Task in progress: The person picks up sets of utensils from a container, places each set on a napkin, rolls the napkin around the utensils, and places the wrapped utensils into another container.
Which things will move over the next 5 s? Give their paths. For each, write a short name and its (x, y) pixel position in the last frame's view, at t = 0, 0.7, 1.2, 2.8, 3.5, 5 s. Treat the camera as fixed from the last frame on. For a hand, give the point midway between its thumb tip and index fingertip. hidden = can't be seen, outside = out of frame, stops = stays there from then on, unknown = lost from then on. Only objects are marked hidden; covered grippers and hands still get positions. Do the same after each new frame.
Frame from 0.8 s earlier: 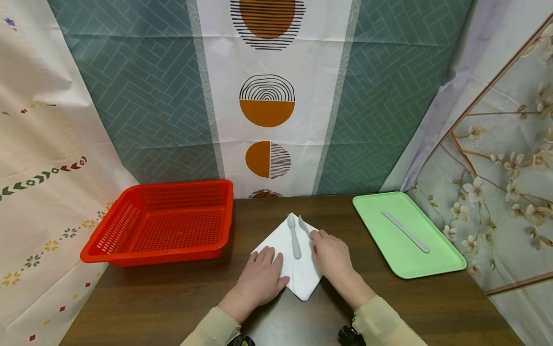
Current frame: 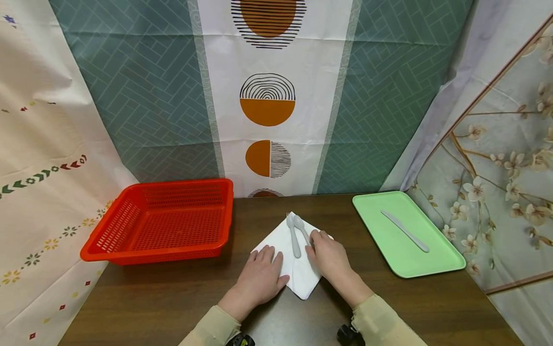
right hand: (307, 247) (299, 254) (296, 256) (294, 253) (298, 251) (329, 238)

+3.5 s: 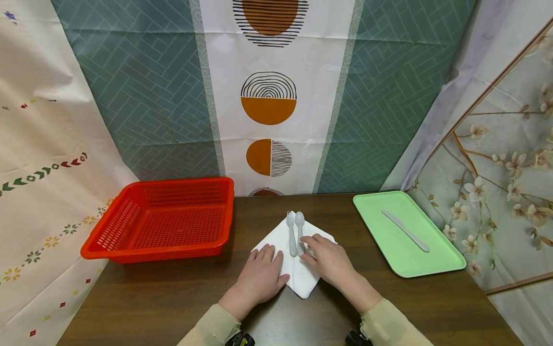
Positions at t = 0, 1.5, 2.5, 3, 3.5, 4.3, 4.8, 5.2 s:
right hand: (298, 250) (329, 237) (343, 232) (352, 231) (360, 231) (376, 232) (383, 232) (390, 235)

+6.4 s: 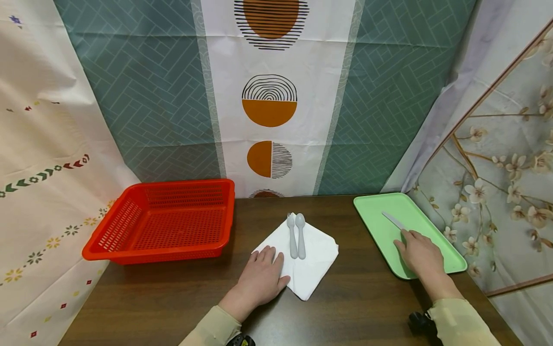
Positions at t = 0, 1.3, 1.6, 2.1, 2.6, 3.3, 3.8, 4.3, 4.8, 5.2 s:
gray plastic knife: (406, 232) (402, 235) (401, 236) (401, 237) (399, 236) (393, 231) (385, 229) (378, 228) (363, 230) (349, 231)
right hand: (399, 237) (398, 242) (398, 242) (398, 243) (397, 242) (389, 239) (381, 237) (374, 237) (360, 239) (346, 240)

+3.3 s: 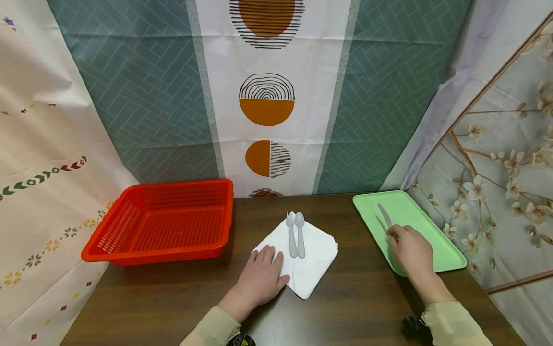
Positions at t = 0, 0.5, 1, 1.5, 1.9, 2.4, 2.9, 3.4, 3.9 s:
gray plastic knife: (392, 229) (384, 227) (377, 227) (362, 228) (348, 230) (333, 232) (322, 233) (319, 234) (314, 235)
right hand: (388, 237) (380, 235) (373, 235) (359, 237) (345, 238) (330, 240) (320, 241) (315, 242) (311, 243)

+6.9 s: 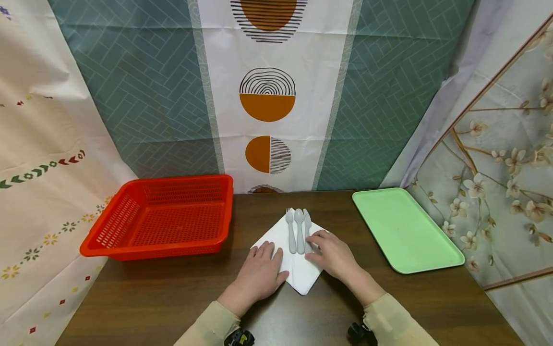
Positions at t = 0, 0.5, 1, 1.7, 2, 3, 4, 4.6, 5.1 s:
left hand: (281, 263) (281, 265) (283, 269) (283, 273) (282, 273) (282, 266) (279, 257) (279, 250) (279, 248)
right hand: (305, 249) (307, 253) (309, 262) (310, 275) (311, 276) (314, 264) (313, 257) (312, 249) (311, 248)

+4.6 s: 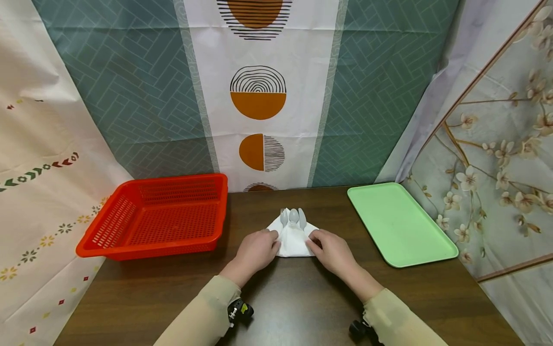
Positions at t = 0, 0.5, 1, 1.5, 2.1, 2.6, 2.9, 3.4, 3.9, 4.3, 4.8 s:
left hand: (273, 247) (273, 245) (273, 245) (275, 239) (275, 240) (272, 243) (272, 242) (290, 249) (291, 253) (293, 256) (296, 259)

